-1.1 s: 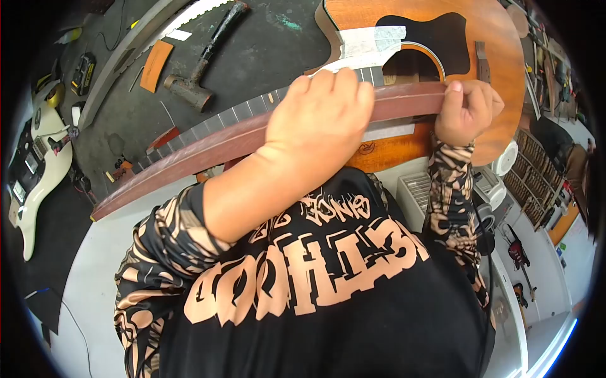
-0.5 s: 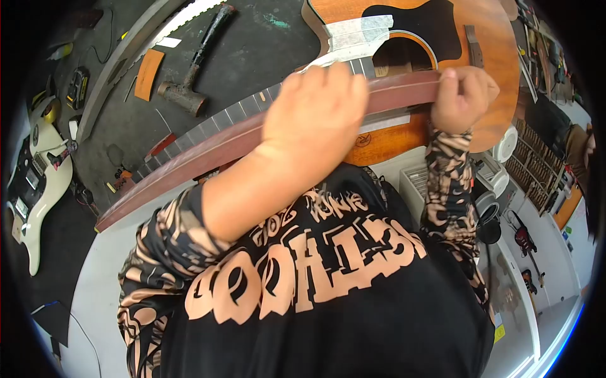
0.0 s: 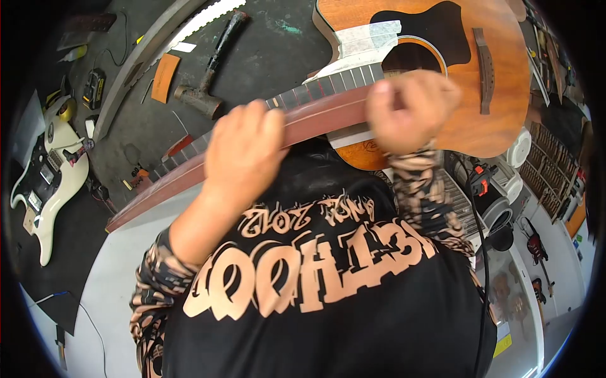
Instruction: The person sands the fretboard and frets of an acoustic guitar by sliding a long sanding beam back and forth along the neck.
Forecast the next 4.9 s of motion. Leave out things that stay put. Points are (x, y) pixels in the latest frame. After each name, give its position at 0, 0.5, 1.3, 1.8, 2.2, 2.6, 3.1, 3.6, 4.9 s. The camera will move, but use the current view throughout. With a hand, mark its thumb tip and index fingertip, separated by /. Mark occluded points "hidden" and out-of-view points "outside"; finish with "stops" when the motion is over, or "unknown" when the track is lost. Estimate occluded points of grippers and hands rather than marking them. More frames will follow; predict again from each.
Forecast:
long reddish-brown sanding beam: (200, 169) (180, 173) (193, 158) (175, 166) (232, 132) (218, 130) (179, 148) (195, 194) (197, 226)
left hand: (276, 147)/(273, 120) (260, 151)/(255, 127) (277, 136)/(270, 112) (253, 149)/(246, 126) (328, 109)/(327, 86) (321, 106)/(313, 83) (260, 127)/(252, 106) (290, 153)/(282, 136) (261, 201)/(255, 201)
right hand: (379, 81)/(388, 88) (352, 80)/(364, 88) (375, 69)/(387, 75) (348, 75)/(361, 82) (433, 55)/(439, 64) (421, 49)/(426, 57) (365, 62)/(377, 74) (418, 102)/(425, 110) (349, 164)/(365, 145)

